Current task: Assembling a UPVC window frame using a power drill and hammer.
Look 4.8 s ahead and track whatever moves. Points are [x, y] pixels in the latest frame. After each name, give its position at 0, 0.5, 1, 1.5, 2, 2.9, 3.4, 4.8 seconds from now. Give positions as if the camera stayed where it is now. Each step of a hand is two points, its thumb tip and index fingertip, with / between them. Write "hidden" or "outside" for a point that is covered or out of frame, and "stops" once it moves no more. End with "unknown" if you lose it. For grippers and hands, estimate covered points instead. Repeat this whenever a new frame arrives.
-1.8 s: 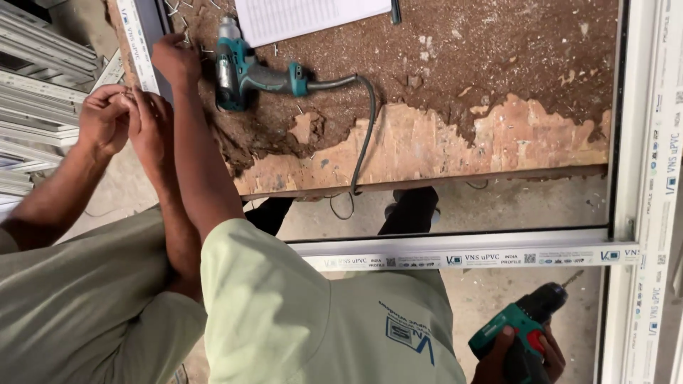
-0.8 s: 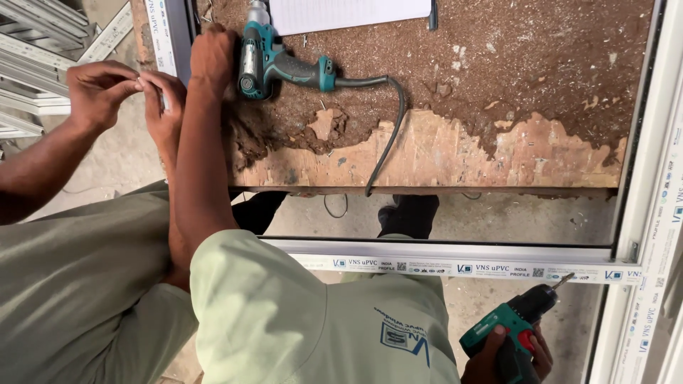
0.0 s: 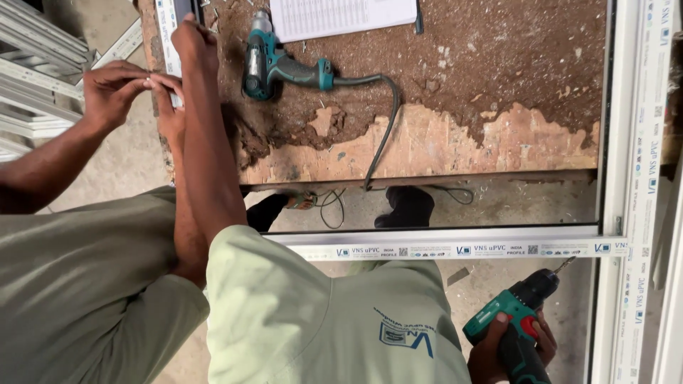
green and black cordless drill: [510, 320] [500, 343] [473, 377] [496, 350] [507, 347] [536, 285] [532, 286] [546, 285]
small silver screw: hidden hidden [523, 271] [558, 273] [578, 289] [594, 253] [574, 254] hidden
left hand: [193, 18]/[195, 14] [434, 146]/[436, 154] [523, 278]/[514, 286] [561, 278]/[550, 289] [550, 274]/[536, 279] [541, 257]/[530, 229] [534, 259]/[527, 230] [532, 258]/[528, 233]
right hand: [497, 312]/[533, 324] [483, 329]/[516, 334] [457, 354]/[489, 366] [484, 330]/[511, 347] [499, 325]/[523, 341] [528, 272]/[548, 288] [525, 272]/[540, 290] [538, 269]/[554, 287]

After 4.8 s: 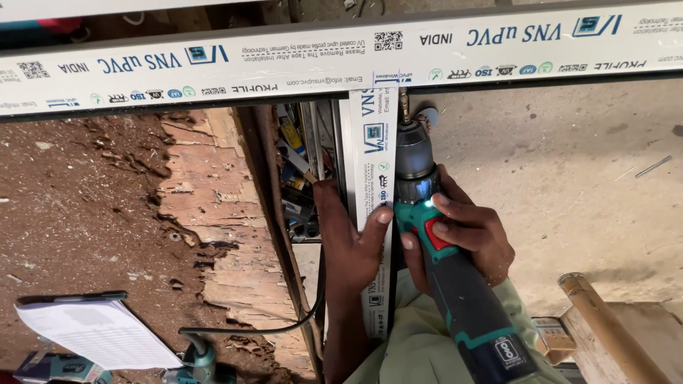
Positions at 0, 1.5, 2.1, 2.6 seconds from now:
green and black cordless drill: [432, 237] outside outside outside
small silver screw: hidden [383, 322] outside hidden
left hand: [390, 206]/[354, 180] [382, 330]/[376, 315] [380, 374]/[383, 363] [358, 240]/[369, 241]
right hand: [403, 231]/[438, 227] outside outside outside

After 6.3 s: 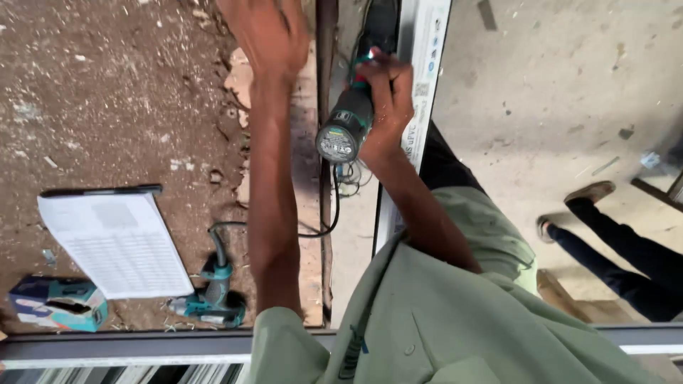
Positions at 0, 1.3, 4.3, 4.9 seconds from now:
green and black cordless drill: [357, 96] [375, 106] hidden [368, 77]
right hand: [347, 93]/[359, 73] [415, 172]/[358, 112] unknown

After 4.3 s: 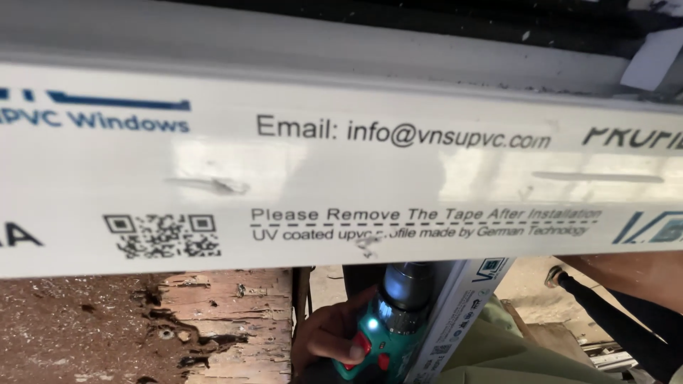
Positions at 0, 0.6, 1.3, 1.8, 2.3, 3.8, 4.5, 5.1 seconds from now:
green and black cordless drill: hidden [357, 347] outside outside outside outside outside outside
small silver screw: hidden hidden hidden hidden hidden [471, 381] [409, 298] [422, 223]

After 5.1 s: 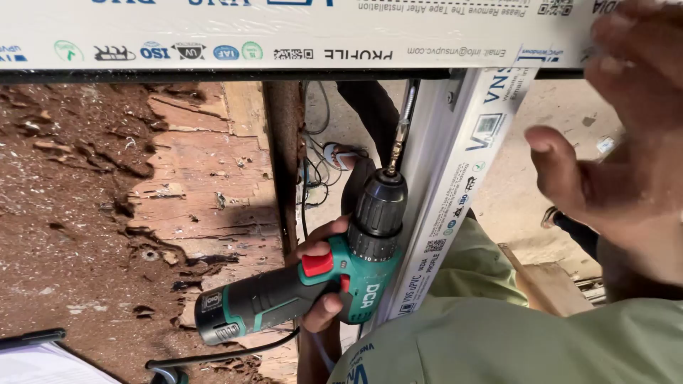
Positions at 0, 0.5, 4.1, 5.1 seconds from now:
green and black cordless drill: [326, 277] [333, 263] [337, 223] [288, 381]
small silver screw: [411, 98] [447, 98] hidden hidden
left hand: [335, 314]/[315, 249] [343, 280]/[334, 223] [347, 230]/[340, 195] outside/[271, 342]
right hand: [534, 138]/[596, 75] [487, 100]/outside unknown

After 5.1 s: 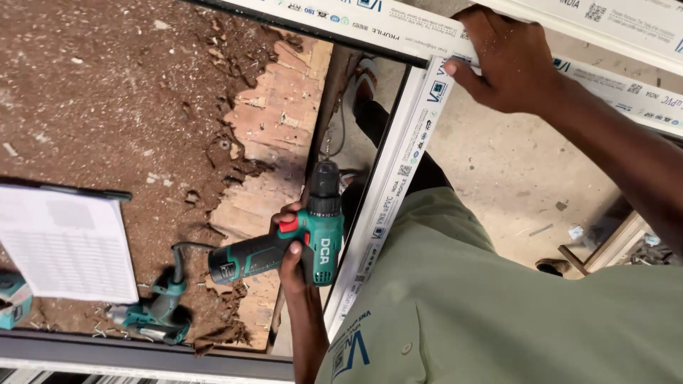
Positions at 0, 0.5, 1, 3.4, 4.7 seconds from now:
green and black cordless drill: [297, 239] [309, 344] [328, 360] [340, 330] [376, 366]
left hand: [297, 245]/[291, 215] [308, 353]/[297, 322] [328, 367]/[312, 340] unknown

